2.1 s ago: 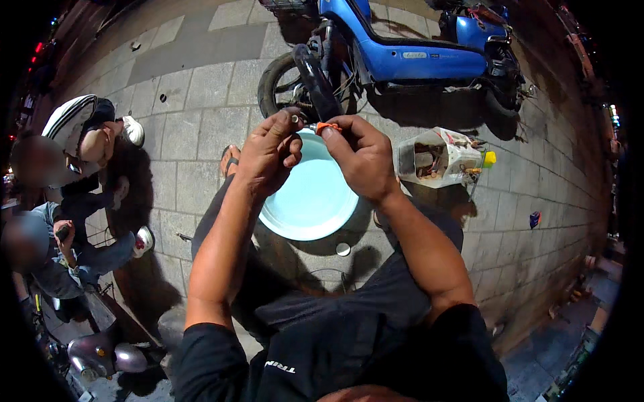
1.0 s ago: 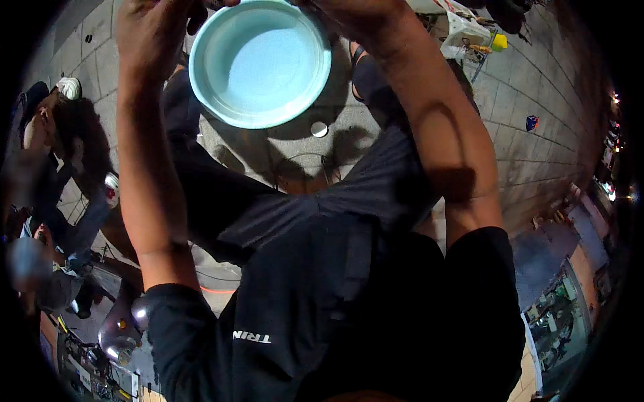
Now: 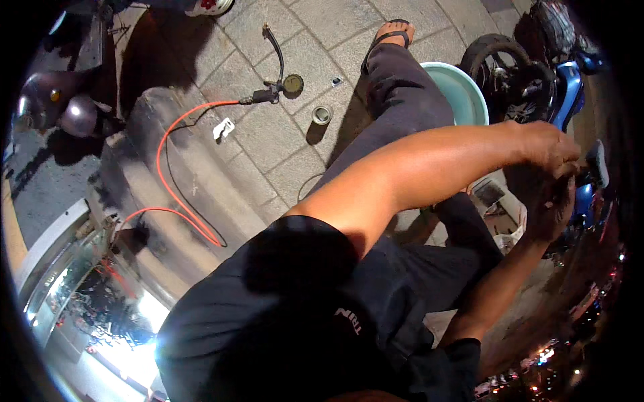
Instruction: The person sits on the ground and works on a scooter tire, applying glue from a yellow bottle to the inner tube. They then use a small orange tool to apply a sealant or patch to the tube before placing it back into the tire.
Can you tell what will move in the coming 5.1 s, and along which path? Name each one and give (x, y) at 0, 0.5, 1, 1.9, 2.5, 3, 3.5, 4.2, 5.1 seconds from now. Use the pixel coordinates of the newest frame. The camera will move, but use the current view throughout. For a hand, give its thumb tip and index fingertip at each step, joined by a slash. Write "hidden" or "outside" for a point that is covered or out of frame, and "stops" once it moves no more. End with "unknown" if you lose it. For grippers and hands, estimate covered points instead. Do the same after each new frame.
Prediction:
small round tire patch: hidden (571, 166) hidden hidden hidden hidden hidden hidden (535, 127)
left hand: (574, 173)/(570, 166) (346, 37)/(334, 34) (339, 89)/(330, 80) (339, 90)/(333, 84) (340, 96)/(336, 92) (339, 90)/(330, 86) (317, 60)/(308, 58) (524, 130)/(522, 120) (533, 137)/(534, 123)
right hand: (562, 181)/(566, 167) (573, 178)/(564, 171) (411, 156)/(409, 154) (393, 154)/(392, 154) (450, 145)/(451, 141) (449, 144)/(449, 139) (483, 140)/(487, 127) (483, 156)/(484, 158) (546, 140)/(536, 135)

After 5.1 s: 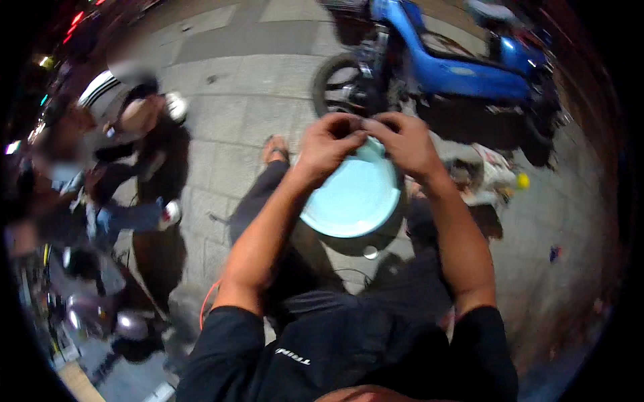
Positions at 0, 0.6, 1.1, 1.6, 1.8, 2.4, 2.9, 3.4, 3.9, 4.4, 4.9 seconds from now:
small round tire patch: (360, 126) (380, 139) (369, 150) (369, 176) (362, 183) hidden hidden hidden (385, 135) (373, 142) (355, 138)
left hand: (366, 135)/(363, 121) (373, 135)/(374, 134) (368, 150)/(367, 138) (364, 175)/(370, 162) (361, 181)/(368, 168) (349, 161)/(353, 148) (351, 140)/(355, 133) (368, 133)/(374, 127) (378, 139)/(383, 141) (366, 146)/(369, 146) (350, 145)/(355, 145)
right hand: (373, 122)/(374, 125) (379, 155)/(386, 127) (371, 169)/(373, 154) (370, 191)/(374, 180) (367, 195)/(371, 185) (360, 182)/(363, 180) (361, 164)/(362, 161) (374, 154)/(377, 139) (393, 140)/(398, 136) (381, 139)/(379, 142) (366, 134)/(358, 144)

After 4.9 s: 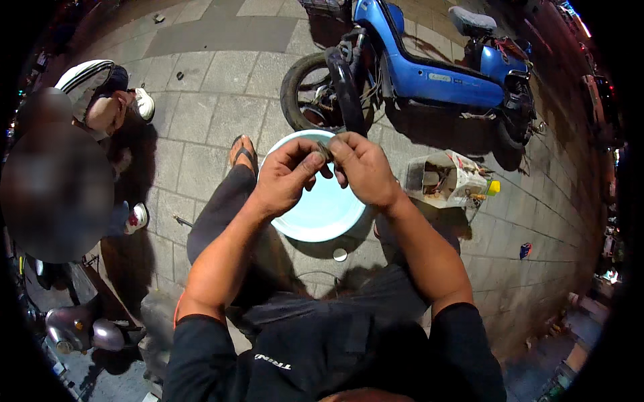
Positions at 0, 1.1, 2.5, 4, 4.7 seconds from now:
small round tire patch: (323, 149) (315, 143) (426, 97) (458, 99) (439, 92)
black rubber inner tube: (345, 88) (345, 88) (345, 88) (345, 88) (360, 90)
silver foil patch backing: hidden hidden (284, 157) (252, 134) (252, 134)
left hand: (319, 157)/(323, 155) (310, 147)/(316, 151) (270, 164)/(270, 156) (348, 147)/(323, 120) (360, 70)/(355, 66)
right hand: (335, 144)/(326, 154) (326, 145)/(321, 144) (440, 102)/(432, 100) (471, 108)/(461, 106) (453, 100)/(444, 100)

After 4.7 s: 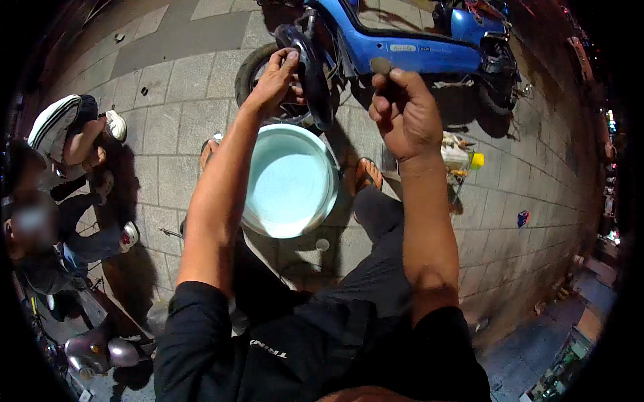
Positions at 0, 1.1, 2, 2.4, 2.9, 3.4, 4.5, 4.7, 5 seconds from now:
small round tire patch: (380, 65) (328, 82) (324, 83) (326, 86) (329, 88) (323, 91) (339, 73) (316, 85) (327, 76)
black rubber inner tube: (310, 75) (295, 70) (303, 70) (302, 71) (307, 74) (310, 77) (318, 83) stops
left hand: (299, 56)/(297, 52) (287, 50)/(299, 65) (292, 53)/(305, 67) (288, 48)/(305, 64) (295, 51)/(314, 76) (308, 56)/(320, 85) (319, 66)/(324, 97) stops
right hand: (399, 71)/(388, 73) (338, 79)/(335, 82) (335, 80)/(331, 83) (335, 82)/(332, 84) (339, 87)/(334, 88) (333, 93)/(329, 92) (343, 80)/(344, 74) (327, 89)/(327, 81) (333, 84)/(334, 76)

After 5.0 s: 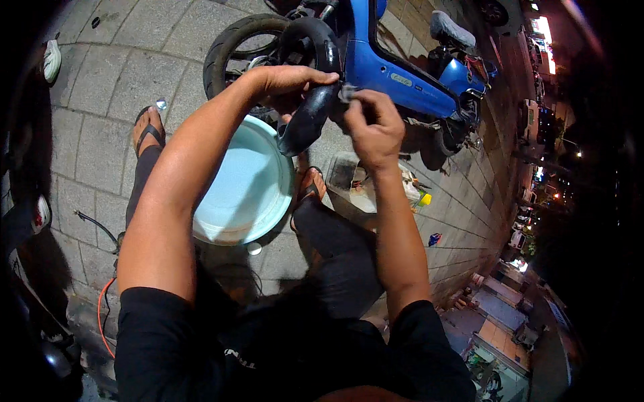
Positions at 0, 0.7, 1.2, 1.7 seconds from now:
small round tire patch: (347, 93) (356, 91) (336, 94) (326, 100)
right hand: (350, 105)/(355, 97) (356, 104)/(359, 96) (346, 106)/(350, 97) (337, 111)/(340, 100)

